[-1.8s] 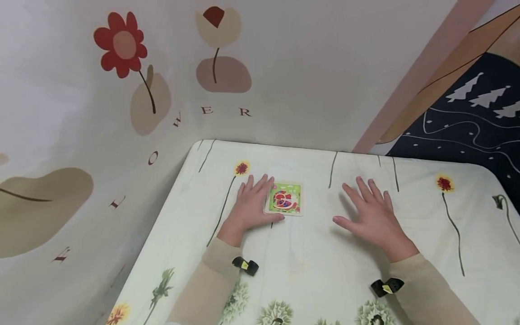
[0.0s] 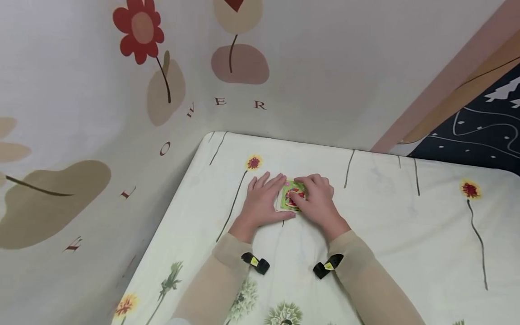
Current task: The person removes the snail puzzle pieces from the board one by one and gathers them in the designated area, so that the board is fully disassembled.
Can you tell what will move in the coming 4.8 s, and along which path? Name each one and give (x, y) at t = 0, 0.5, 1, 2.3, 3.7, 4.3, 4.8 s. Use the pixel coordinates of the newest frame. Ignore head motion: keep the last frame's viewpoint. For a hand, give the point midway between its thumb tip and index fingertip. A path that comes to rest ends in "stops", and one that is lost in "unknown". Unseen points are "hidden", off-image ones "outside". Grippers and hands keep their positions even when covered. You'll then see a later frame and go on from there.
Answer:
right hand: (285, 187) (284, 185) (284, 185) (283, 183) (287, 183) (293, 183) (296, 184)

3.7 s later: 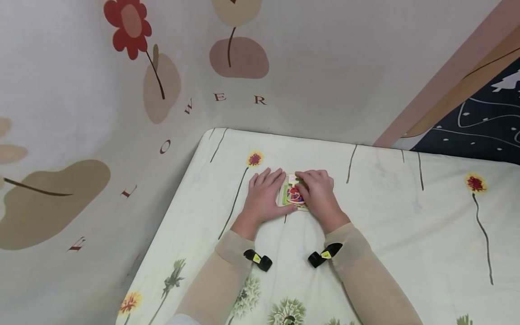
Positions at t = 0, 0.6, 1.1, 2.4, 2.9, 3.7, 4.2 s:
green puzzle piece with pink spot: (293, 179) (298, 180) (300, 181) (311, 181) (317, 183) (328, 185) (332, 186)
right hand: (289, 179) (295, 179) (297, 180) (306, 181) (313, 182) (323, 183) (329, 184)

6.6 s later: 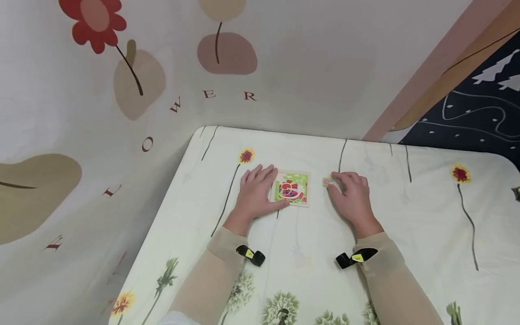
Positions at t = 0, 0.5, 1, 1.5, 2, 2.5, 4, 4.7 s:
right hand: (325, 179) (322, 176) (304, 179) (293, 179) (287, 179) (286, 180) stops

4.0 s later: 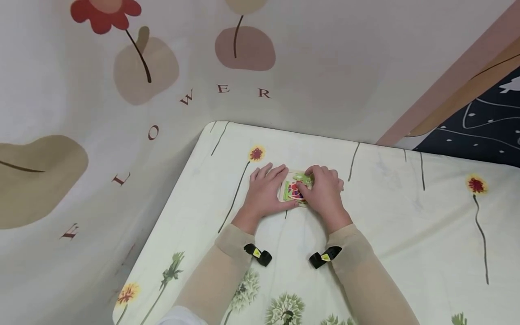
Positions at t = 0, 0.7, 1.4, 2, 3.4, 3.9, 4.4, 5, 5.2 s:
green edge puzzle piece: (300, 177) (300, 176) (300, 178) (302, 179) (311, 180) (315, 181) (325, 182) (331, 183) (336, 183)
right hand: (295, 179) (294, 178) (293, 181) (293, 181) (309, 179) (313, 183) (322, 184) (328, 184) (332, 185)

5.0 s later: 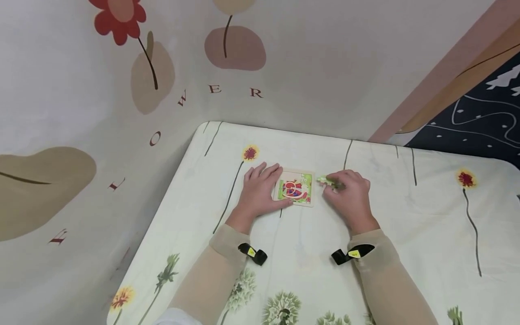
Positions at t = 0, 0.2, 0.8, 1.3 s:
green edge puzzle piece: (325, 181) (329, 182) (337, 182) (342, 183)
right hand: (322, 183) (326, 183) (337, 184) (341, 185)

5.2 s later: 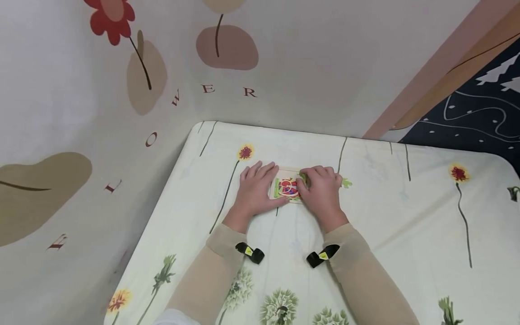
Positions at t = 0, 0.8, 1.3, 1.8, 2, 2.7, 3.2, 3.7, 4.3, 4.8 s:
right hand: (293, 176) (296, 177) (295, 177) (295, 177) (295, 177) (294, 176) (292, 176) (293, 179) (305, 179) (307, 180)

